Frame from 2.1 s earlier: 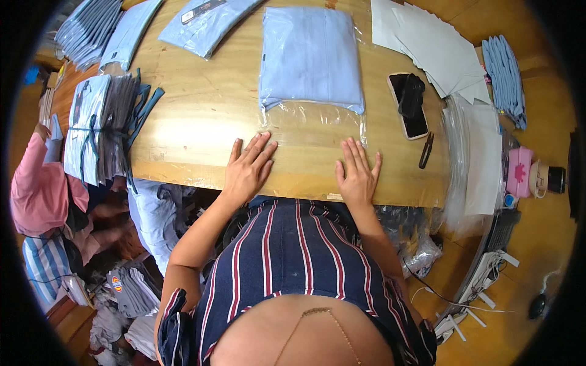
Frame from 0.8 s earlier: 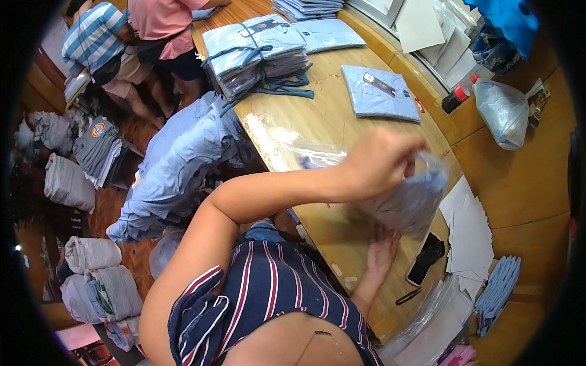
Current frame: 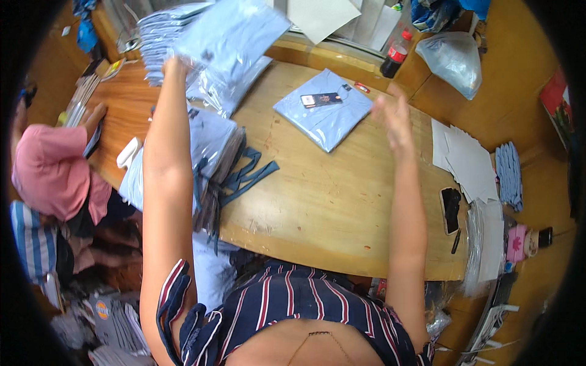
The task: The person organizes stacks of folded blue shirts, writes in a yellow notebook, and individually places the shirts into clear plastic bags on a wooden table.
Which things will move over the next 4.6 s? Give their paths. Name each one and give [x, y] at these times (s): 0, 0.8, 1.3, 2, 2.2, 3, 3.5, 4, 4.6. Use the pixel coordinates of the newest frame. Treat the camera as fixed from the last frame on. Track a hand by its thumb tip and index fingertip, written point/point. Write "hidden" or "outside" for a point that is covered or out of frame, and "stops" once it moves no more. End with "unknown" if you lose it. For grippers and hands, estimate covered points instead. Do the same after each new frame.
light blue shirt in open plastic bag: [231, 38] [238, 68] stops
bagged light blue shirt with dark tag: [324, 108] [334, 135] [365, 198] [365, 198] [365, 198] [355, 222] [361, 215] stops
teal fabric strip: [249, 179] [249, 179] [249, 179] [351, 189] [372, 140] [405, 228] stops
tied bundle of bagged blue shirts: [201, 156] [201, 156] [201, 156] [201, 156] [201, 156] [201, 156] [176, 149] [185, 147] [185, 147]
left hand: [176, 55]/[178, 53] [152, 15]/[138, 10] [209, 226]/[219, 212] [307, 170]/[295, 185] [345, 123]/[340, 133] [208, 156]/[208, 140] [151, 136]/[157, 145] [139, 135]/[127, 120] [325, 182]/[321, 130]
right hand: [378, 97]/[386, 88] [361, 166]/[371, 153] [291, 194]/[285, 187] [433, 225]/[429, 229] [423, 171]/[419, 175] [389, 207]/[385, 203] [179, 171]/[189, 148] [282, 229]/[284, 197] [412, 270]/[415, 257]

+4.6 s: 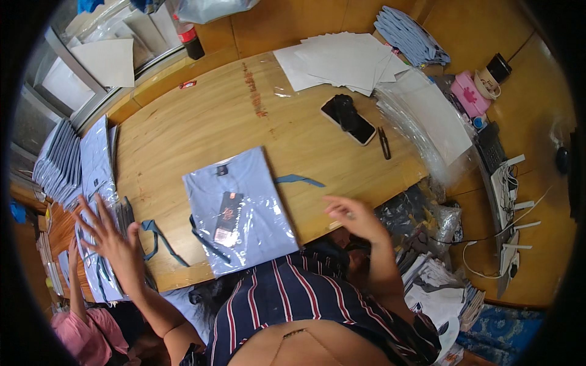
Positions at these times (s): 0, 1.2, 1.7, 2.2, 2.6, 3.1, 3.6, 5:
stack of white paper sheets: [339, 62] [343, 61] [348, 46] [347, 53] [340, 59] [350, 32] [351, 59] [351, 59]
stack of clear plastic bags: [426, 124] [426, 124] [426, 124] [426, 124] [426, 124] [426, 124] [426, 124] [399, 148]
left hand: [139, 219]/[97, 195] [312, 217]/[292, 186] [290, 224]/[278, 189] [287, 226]/[278, 190] [284, 227]/[274, 191] [284, 227]/[276, 192] [405, 168]/[389, 153] [367, 138]/[359, 142]
right hand: [333, 213]/[327, 197] [359, 80]/[370, 91] [358, 42]/[375, 42] [368, 51]/[374, 54] [356, 73]/[366, 84] [355, 30]/[364, 30] [477, 150]/[477, 151] [457, 171]/[453, 174]

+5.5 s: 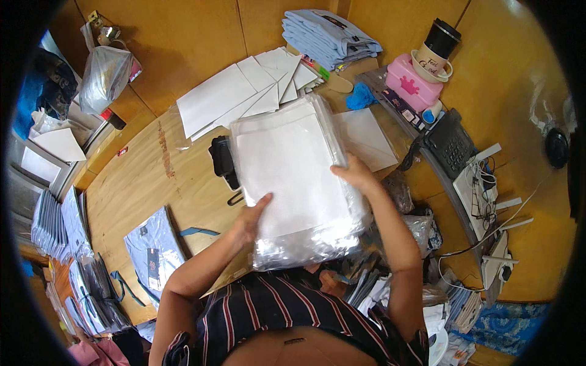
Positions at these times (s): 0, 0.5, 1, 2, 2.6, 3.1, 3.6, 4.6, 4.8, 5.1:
stack of white paper sheets: [243, 91] [243, 91] [243, 91] [223, 65] [227, 78] [223, 48] [232, 91] [235, 96] stops
stack of clear plastic bags: [295, 181] [267, 181] [345, 149] [335, 142] stops
left hand: [269, 196]/[271, 199] [236, 209]/[245, 209] [336, 166]/[320, 173] [187, 271]/[184, 263] [244, 136]/[248, 130] [257, 97]/[261, 100] [258, 118]/[264, 116] [206, 261]/[192, 247] [202, 260]/[193, 243] [174, 256]/[163, 240]
right hand: [331, 169]/[339, 158] [292, 206]/[306, 169] [396, 149]/[395, 133] [258, 69]/[250, 61] [257, 87]/[244, 80] [267, 66]/[251, 53] [329, 69]/[330, 70] [345, 72]/[355, 68] [356, 72]/[359, 69] [366, 67]/[368, 62]

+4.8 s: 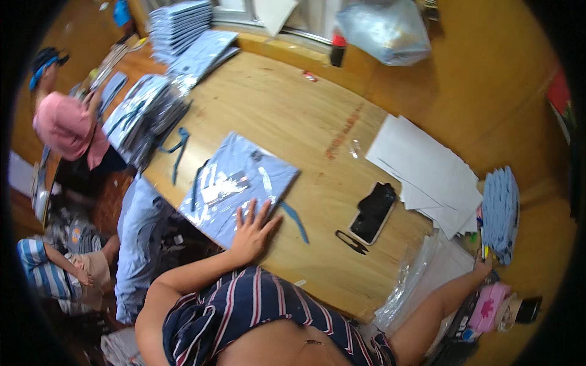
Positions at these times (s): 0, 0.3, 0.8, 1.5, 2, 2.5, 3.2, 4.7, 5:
yellow notebook: [485, 252] [489, 243] [522, 272] [314, 244] [291, 268] [280, 243] [275, 222] [293, 228] [281, 211]
pink pen: hidden hidden hidden [282, 257] [264, 268] hidden hidden hidden [287, 210]
left hand: [265, 233]/[275, 217] [247, 201]/[257, 182] [154, 134]/[139, 113] [199, 94]/[199, 86] [207, 90]/[205, 77] [242, 235]/[262, 218] [255, 256]/[264, 234] [270, 215]/[281, 210] [260, 212]/[262, 219]
right hand: [480, 245]/[483, 245] [487, 251]/[491, 249] [513, 277]/[518, 277] [338, 274]/[349, 272] [297, 294]/[304, 291] [323, 256]/[329, 260] [488, 204]/[503, 195] [369, 248]/[372, 239] [327, 246]/[334, 238]

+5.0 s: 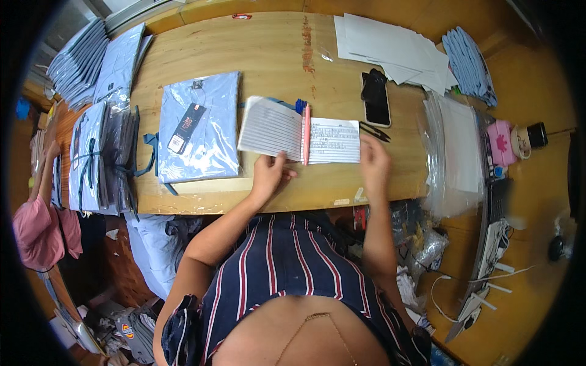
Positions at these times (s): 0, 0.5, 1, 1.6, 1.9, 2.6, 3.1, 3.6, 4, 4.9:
yellow notebook: [302, 137] [296, 135] [297, 135] [297, 136] [297, 137] [297, 137] [297, 136] [297, 136] [297, 136] [325, 139]
pink pen: [306, 134] [342, 120] [403, 153] [378, 149] [374, 143] [373, 143] [384, 135] [426, 148] [406, 148] [320, 109]
left hand: [282, 151]/[286, 157] [307, 176]/[307, 160] [326, 182]/[325, 158] [339, 187]/[344, 164] [340, 187]/[344, 164] [339, 187]/[343, 164] [340, 186]/[344, 164] [313, 186]/[319, 171] [277, 180]/[272, 165] [306, 141]/[294, 111]
right hand: [363, 144]/[363, 135] [337, 104]/[342, 85] [431, 131]/[417, 122] [355, 129]/[359, 134] [357, 129]/[355, 142] [356, 130]/[356, 144] [369, 128]/[375, 128] [420, 143]/[441, 129] [404, 145]/[430, 117] [347, 144]/[357, 135]

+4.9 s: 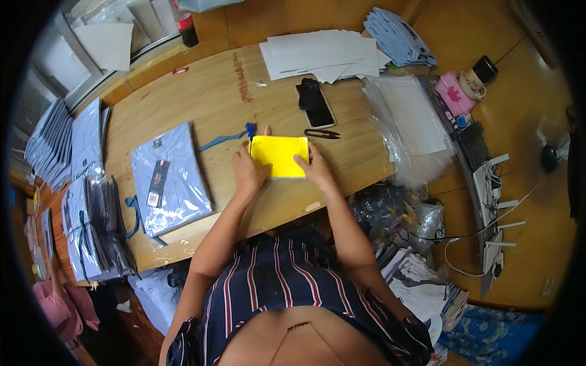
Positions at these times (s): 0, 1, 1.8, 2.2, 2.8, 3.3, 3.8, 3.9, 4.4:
bagged light blue shirt with dark tag: [170, 178] [170, 178] [197, 180] [202, 180] [180, 201] [169, 200] stops
teal fabric strip: [220, 140] [220, 140] [165, 198] [158, 216] [199, 169] [192, 204] [173, 216] [182, 211] [184, 209]
yellow notebook: [279, 156] [392, 77] [373, 74] stops
left hand: [265, 164]/[245, 141] [174, 223]/[161, 216] [159, 202]/[151, 193] [150, 236]/[146, 239] [185, 179]/[187, 148] [216, 193]/[217, 189] [213, 188]/[214, 185] [213, 193]/[214, 187] [205, 196]/[202, 192]
right hand: [303, 155]/[311, 144] [356, 80]/[361, 75] [241, 152]/[241, 150] [249, 180]/[248, 173] [215, 204]/[220, 197] [214, 176]/[211, 175] [225, 202]/[226, 202] [221, 186]/[218, 185] [221, 180]/[219, 178]

